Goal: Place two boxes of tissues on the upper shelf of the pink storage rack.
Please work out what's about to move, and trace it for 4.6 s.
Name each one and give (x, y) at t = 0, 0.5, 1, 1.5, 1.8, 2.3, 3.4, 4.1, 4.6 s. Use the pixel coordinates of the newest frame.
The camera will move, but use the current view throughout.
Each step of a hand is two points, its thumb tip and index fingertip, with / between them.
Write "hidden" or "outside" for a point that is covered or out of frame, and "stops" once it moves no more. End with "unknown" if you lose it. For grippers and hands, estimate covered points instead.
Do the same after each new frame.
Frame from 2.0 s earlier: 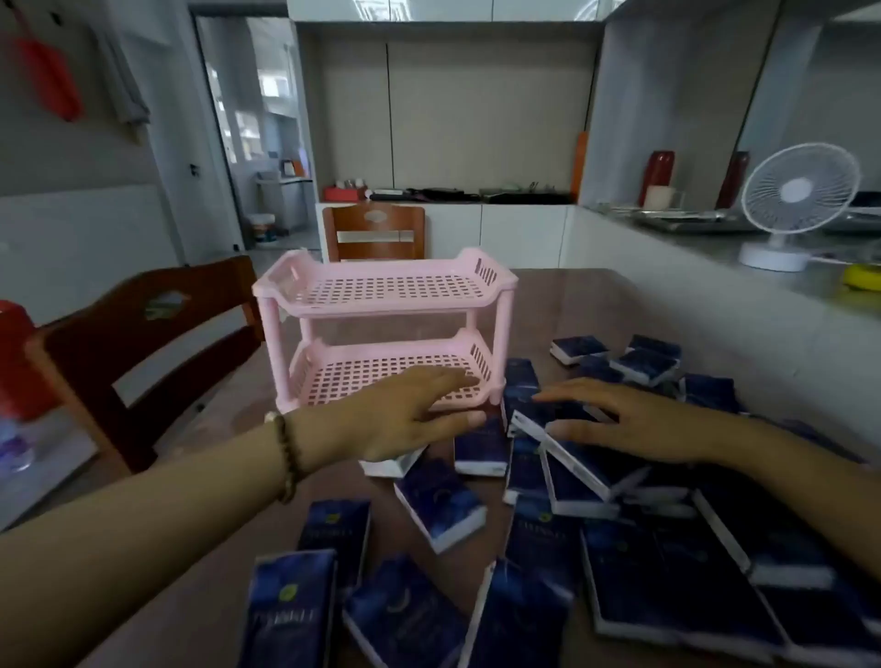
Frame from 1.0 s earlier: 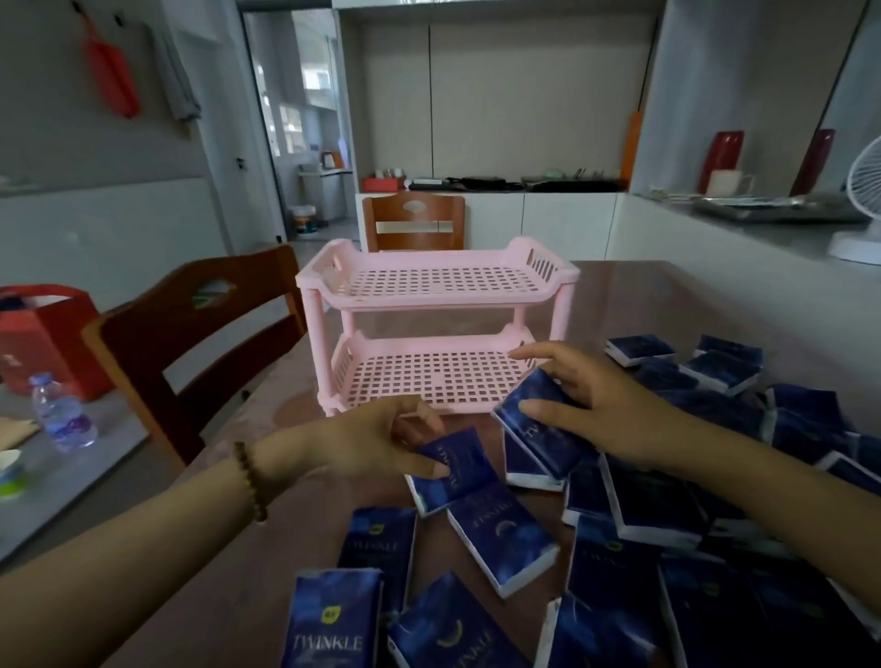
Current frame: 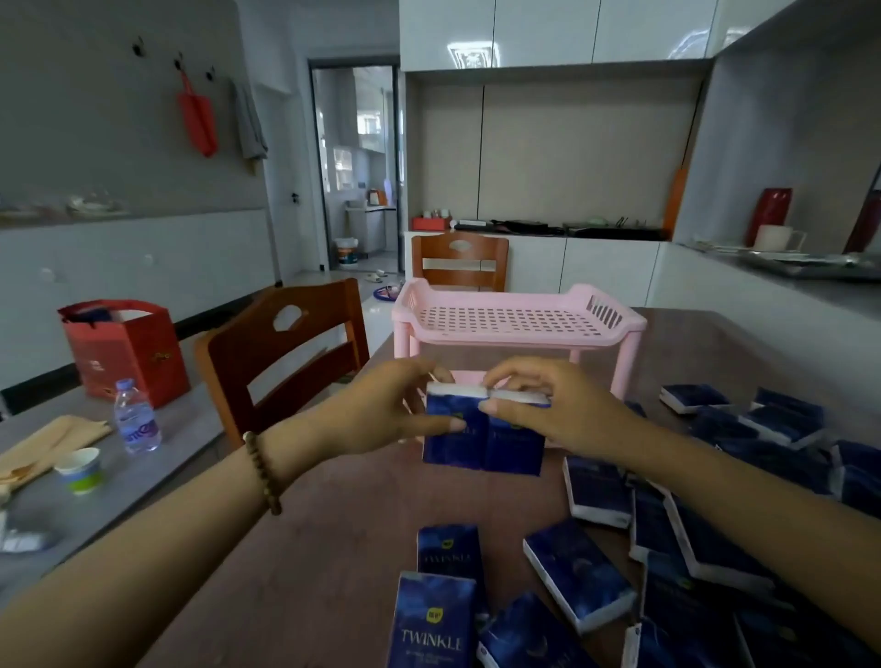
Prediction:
blue tissue pack: (454, 427) (456, 265) (444, 293) (443, 294) (443, 294) (442, 297) (442, 274) stops
blue tissue pack: (515, 434) (498, 262) (482, 287) (482, 287) (481, 289) (482, 289) (478, 279) stops
blue tissue pack: (431, 627) hidden hidden hidden hidden hidden (430, 653) (444, 632) (470, 321)
blue tissue pack: (530, 640) (530, 640) (530, 640) (530, 640) (530, 640) (530, 640) (530, 640) (563, 628) (560, 358)
left hand: (458, 417)/(458, 394) (458, 242)/(461, 243) (444, 279)/(448, 271) (444, 285)/(452, 269) (444, 285)/(451, 270) (447, 280)/(451, 262) outside/(479, 572) (455, 589)/(453, 580) (447, 305)/(465, 290)
right hand: (481, 402)/(475, 389) (471, 239)/(471, 233) (473, 292)/(461, 268) (470, 293)/(462, 267) (474, 293)/(465, 271) (470, 285)/(463, 262) outside/(493, 583) (546, 635)/(535, 567) (564, 358)/(549, 320)

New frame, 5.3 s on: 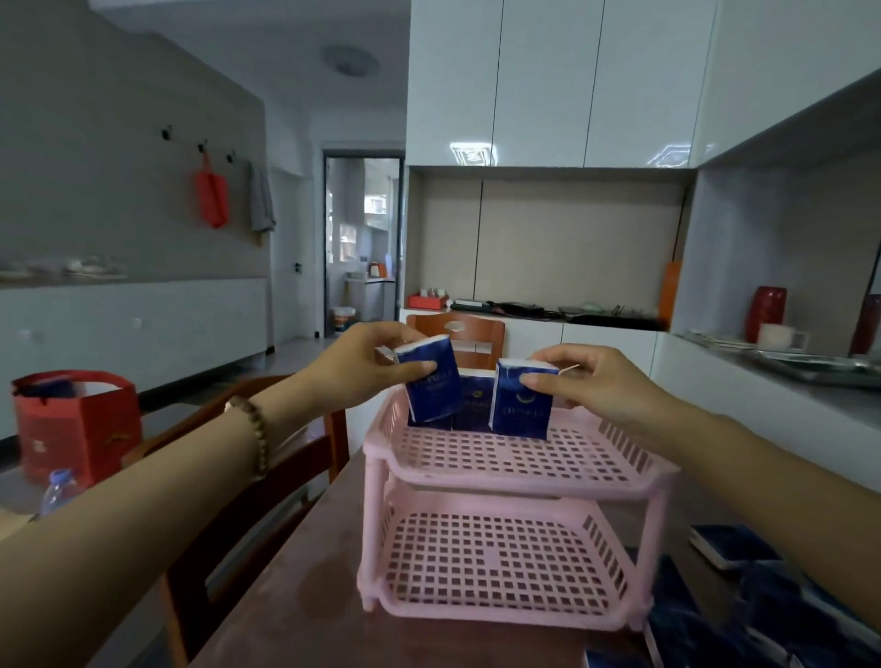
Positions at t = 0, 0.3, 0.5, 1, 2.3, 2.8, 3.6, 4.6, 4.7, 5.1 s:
blue tissue pack: (431, 379) (426, 398) (430, 402) (431, 405) stops
blue tissue pack: (522, 399) (494, 402) (487, 407) (478, 408) (482, 416) stops
blue tissue pack: hidden hidden hidden hidden outside outside (451, 578) (432, 414) stops
blue tissue pack: hidden hidden hidden hidden outside outside (573, 576) (484, 421) stops
left hand: (429, 364)/(432, 354) (428, 383)/(433, 369) (431, 387)/(436, 370) (430, 390)/(427, 361) outside outside (435, 518)/(452, 489) (427, 395)/(432, 372) stops
right hand: (525, 373)/(524, 357) (504, 386)/(501, 372) (489, 393)/(492, 376) (481, 396)/(499, 371) outside outside (576, 503)/(577, 476) (491, 398)/(493, 381) (489, 396)/(492, 379) (487, 403)/(493, 376)

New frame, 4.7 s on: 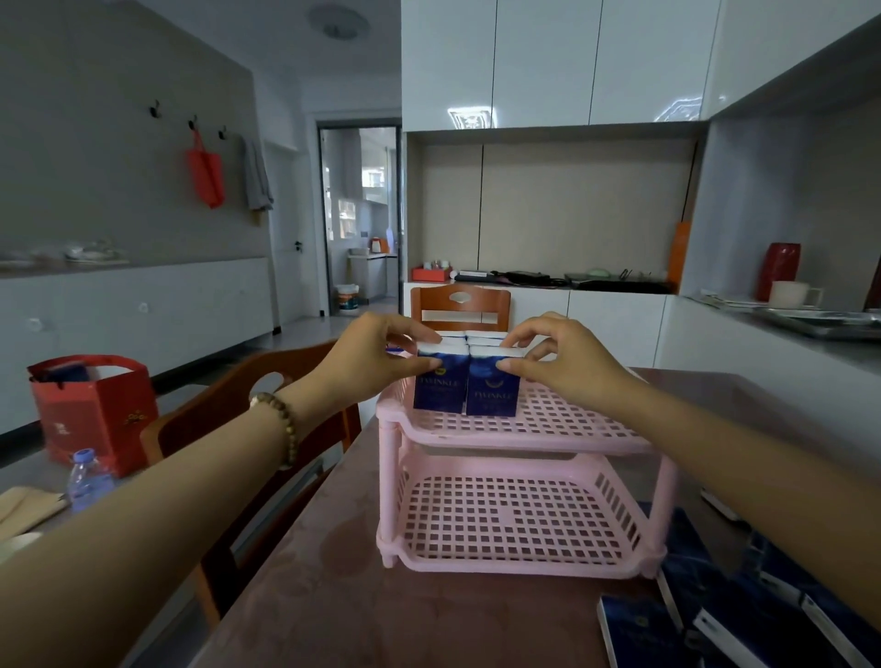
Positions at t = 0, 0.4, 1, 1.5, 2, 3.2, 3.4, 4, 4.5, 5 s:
blue tissue pack: (440, 377) (442, 377) (455, 426) (455, 426) (455, 426) (455, 426) (455, 426) (455, 426) (455, 426) (441, 413)
blue tissue pack: (493, 381) (492, 379) (511, 429) (511, 429) (511, 429) (511, 429) (511, 429) (511, 429) (511, 429) (496, 417)
blue tissue pack: (639, 634) (639, 634) (639, 634) (639, 634) (642, 645) (559, 554) (506, 495) (450, 609) stops
blue tissue pack: hidden hidden hidden (786, 663) (742, 647) (691, 551) (611, 487) (522, 614) stops
left hand: (434, 360)/(438, 337) (436, 360)/(439, 336) (491, 379)/(491, 345) (648, 659)/(615, 580) outside/(625, 611) (585, 578)/(556, 526) (519, 499)/(513, 471) (462, 628)/(467, 587) (442, 454)/(443, 428) (461, 408)/(457, 389)
right hand: (499, 358)/(501, 341) (497, 365)/(502, 338) (550, 389)/(548, 341) outside/(749, 583) outside/(699, 611) (712, 562)/(717, 525) (632, 496)/(646, 458) (521, 652)/(515, 592) (538, 502)/(516, 464) (503, 428)/(490, 398)

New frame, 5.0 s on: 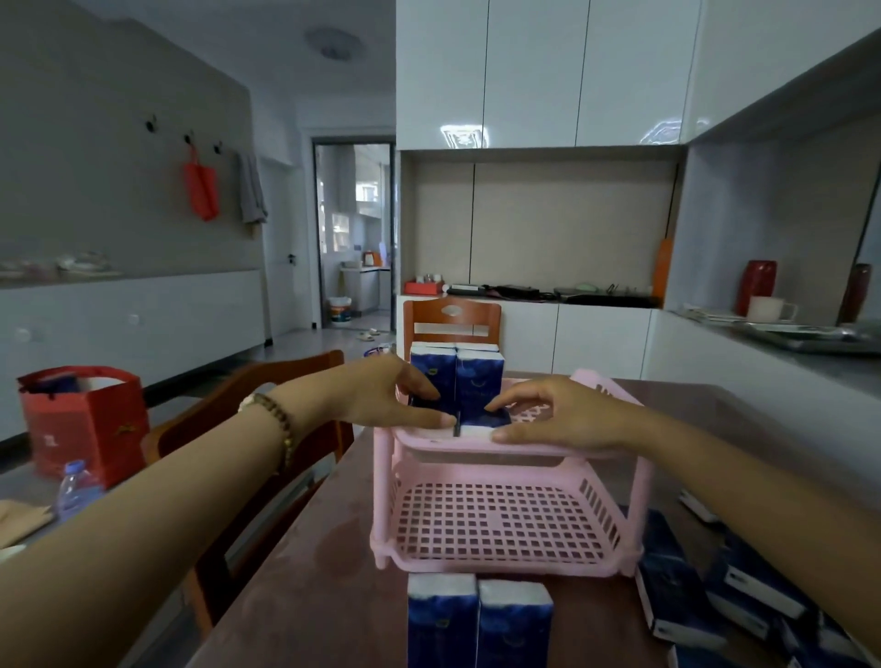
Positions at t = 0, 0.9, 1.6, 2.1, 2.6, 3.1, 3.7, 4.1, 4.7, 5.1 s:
blue tissue pack: (432, 419) (435, 384) (431, 386) (433, 388) (433, 394) (433, 394) hidden hidden hidden hidden
blue tissue pack: (483, 423) (481, 387) (479, 389) (481, 389) (480, 397) (480, 397) (480, 397) hidden hidden hidden
blue tissue pack: (442, 623) (442, 623) (442, 623) (442, 623) (442, 623) (441, 606) (435, 371) (427, 394) stops
blue tissue pack: (513, 627) (513, 627) (513, 627) (513, 627) (513, 627) (509, 610) (520, 372) (494, 393) (479, 395) (479, 394)
left hand: (451, 414)/(447, 397) (446, 352)/(438, 346) (439, 369)/(438, 329) (439, 370)/(429, 322) (452, 508)/(462, 469) (446, 617)/(467, 588) (432, 355)/(433, 340) (425, 378)/(423, 361) (425, 377)/(421, 356) (427, 375)/(423, 350)
right hand: (490, 433)/(478, 405) (490, 363)/(495, 351) (469, 390)/(488, 326) (474, 380)/(492, 316) (517, 513)/(490, 460) (508, 630)/(491, 597) (522, 355)/(525, 329) (492, 376)/(495, 356) (481, 385)/(494, 357) (489, 382)/(492, 344)

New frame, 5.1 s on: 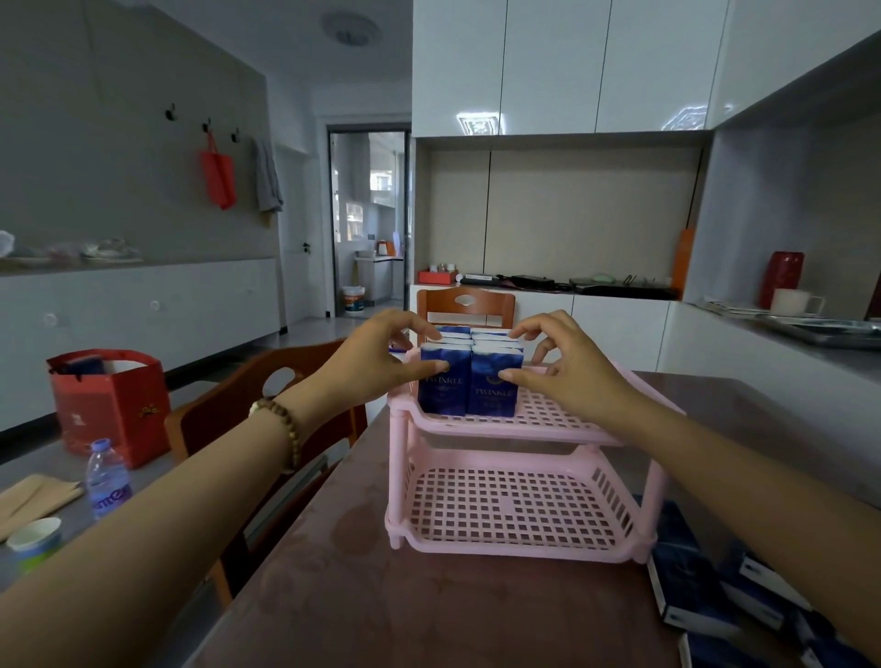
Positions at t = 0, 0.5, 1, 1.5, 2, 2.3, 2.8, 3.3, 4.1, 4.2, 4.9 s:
blue tissue pack: outside outside outside outside (635, 577) (501, 413) (448, 370) (442, 383) stops
blue tissue pack: outside outside outside outside (734, 600) (610, 454) (533, 374) (496, 385) stops
left hand: (442, 360)/(439, 335) (561, 474)/(552, 415) (720, 638)/(703, 625) outside/(694, 656) (632, 550)/(634, 517) (494, 392)/(500, 363) (447, 354)/(442, 333) (440, 368)/(436, 350) (602, 589)/(593, 513) outside/(645, 604) outside
right hand: (504, 368)/(508, 331) (643, 523)/(605, 439) outside/(765, 660) outside (784, 593)/(765, 562) (628, 430)/(628, 405) (542, 348)/(543, 328) (502, 362)/(504, 347) (681, 606)/(634, 543) outside/(688, 648) outside

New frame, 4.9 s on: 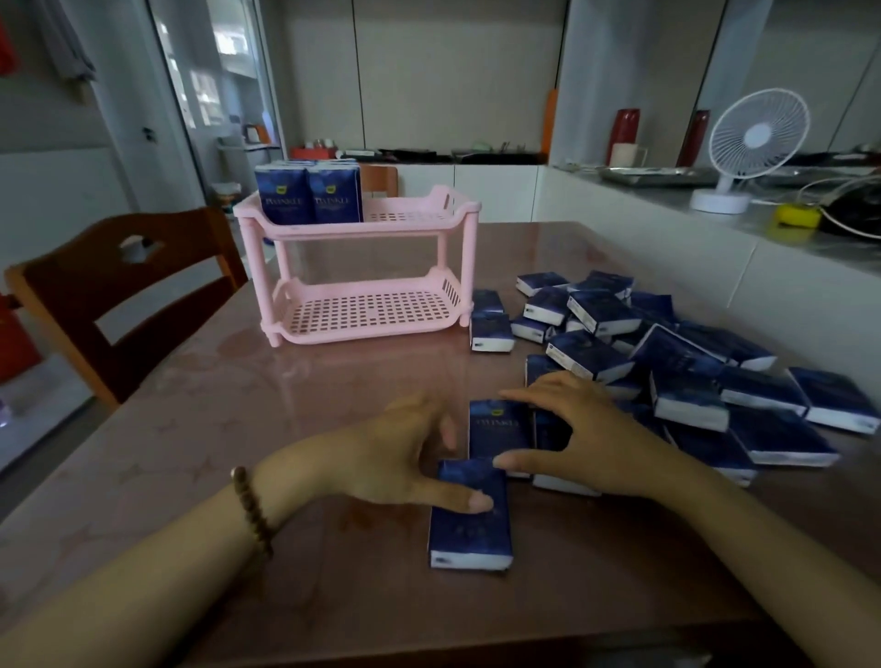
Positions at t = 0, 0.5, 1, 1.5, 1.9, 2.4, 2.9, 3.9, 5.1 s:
blue tissue pack: (471, 514) (444, 460) (284, 249) (279, 163) (282, 192) (290, 196) (286, 197) (273, 192) (292, 191)
blue tissue pack: (498, 434) (500, 420) (433, 272) (352, 166) (338, 190) (343, 198) (342, 200) (329, 195) (329, 195)
left hand: (484, 503)/(466, 454) (453, 453)/(431, 427) (281, 237)/(302, 210) (277, 154)/(278, 131) (284, 189)/(290, 156) (304, 195)/(287, 149) (307, 206)/(310, 174) (307, 212)/(255, 158) (602, 368)/(585, 352)
right hand: (501, 461)/(489, 388) (504, 420)/(507, 383) (442, 253)/(444, 232) (362, 145)/(360, 120) (343, 175)/(339, 150) (315, 175)/(350, 150) (316, 144)/(313, 173) (409, 218)/(415, 181) (594, 315)/(578, 302)

